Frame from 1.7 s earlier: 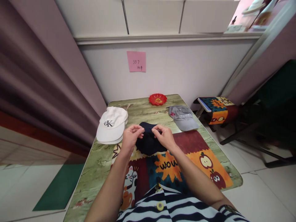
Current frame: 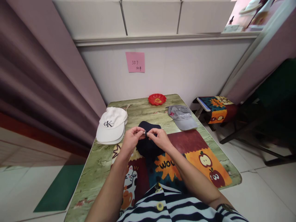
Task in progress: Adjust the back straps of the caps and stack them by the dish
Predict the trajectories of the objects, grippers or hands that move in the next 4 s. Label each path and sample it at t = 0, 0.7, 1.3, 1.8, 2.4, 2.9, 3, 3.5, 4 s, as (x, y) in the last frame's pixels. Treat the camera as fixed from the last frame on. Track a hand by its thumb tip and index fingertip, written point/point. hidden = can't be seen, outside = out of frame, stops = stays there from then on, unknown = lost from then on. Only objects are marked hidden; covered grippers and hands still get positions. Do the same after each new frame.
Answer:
left hand: (146, 131)/(144, 131) (149, 135)/(147, 133) (146, 136)/(144, 133) (147, 136)/(146, 133) (144, 136)/(140, 134) (145, 140)/(145, 139) (145, 140)/(145, 139) (143, 138)/(145, 137) (141, 138)/(142, 136)
right hand: (148, 133)/(148, 138) (153, 134)/(150, 132) (150, 135)/(151, 136) (148, 135)/(148, 136) (153, 137)/(150, 140) (152, 134)/(150, 136) (151, 136)/(150, 137) (152, 137)/(153, 140) (154, 132)/(151, 134)

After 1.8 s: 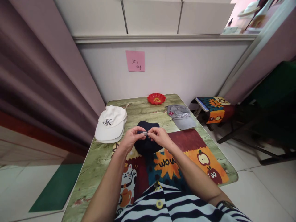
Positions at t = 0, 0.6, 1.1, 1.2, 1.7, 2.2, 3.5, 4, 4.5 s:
navy blue baseball cap: (147, 142) (147, 142) (147, 143) (147, 143) (147, 143) (146, 143) (149, 142) (147, 134) (148, 138)
left hand: (147, 135)/(145, 132) (144, 134)/(140, 132) (145, 139)/(145, 138) (145, 138)/(145, 138) (143, 136)/(145, 135) (141, 137)/(142, 134) (134, 146)/(136, 136) (132, 128)/(134, 126) (135, 130)/(133, 126)
right hand: (148, 134)/(148, 135) (152, 135)/(150, 138) (152, 133)/(150, 135) (151, 134)/(149, 135) (151, 135)/(153, 138) (154, 131)/(151, 133) (166, 139)/(158, 133) (162, 125)/(159, 126) (164, 127)/(167, 121)

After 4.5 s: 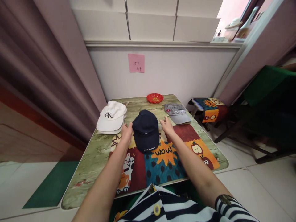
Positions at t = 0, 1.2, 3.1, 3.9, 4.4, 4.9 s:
navy blue baseball cap: (146, 129) (146, 130) (147, 111) (177, 108) stops
right hand: (161, 120)/(163, 115) (162, 133)/(162, 139) (162, 119)/(159, 118) (186, 116)/(188, 117) (186, 119)/(188, 122) (184, 119)/(186, 123)

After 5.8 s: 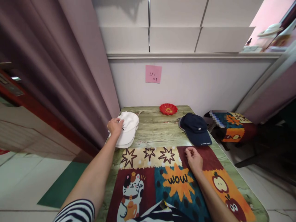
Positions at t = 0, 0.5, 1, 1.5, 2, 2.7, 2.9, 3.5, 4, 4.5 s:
white cap with CK logo: (126, 128) (139, 121) (163, 148) (160, 154) (160, 159) (160, 150) (159, 131) (163, 141) (161, 142) (164, 142)
left hand: (123, 120)/(122, 121) (131, 117)/(129, 118) (140, 135)/(144, 138) (139, 140)/(154, 136) (140, 139)/(154, 136) (144, 134)/(152, 131) (142, 121)/(145, 118) (153, 137)/(152, 138) (152, 139)/(150, 137) (158, 144)/(153, 140)
right hand: (187, 149)/(187, 151) (171, 143)/(169, 141) (177, 133)/(162, 133) (178, 138)/(160, 137) (179, 140)/(164, 138) (173, 134)/(165, 135) (175, 126)/(174, 122) (176, 135)/(173, 135) (167, 141)/(166, 141) (174, 138)/(168, 133)

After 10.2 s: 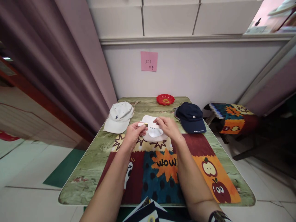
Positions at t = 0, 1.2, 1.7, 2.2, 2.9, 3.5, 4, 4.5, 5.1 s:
left hand: (148, 125)/(146, 126) (146, 125)/(140, 119) (146, 125)/(146, 126) stops
right hand: (157, 119)/(155, 125) (156, 126)/(155, 128) (157, 124)/(155, 127) (153, 127)/(152, 129) (163, 125)/(161, 126) stops

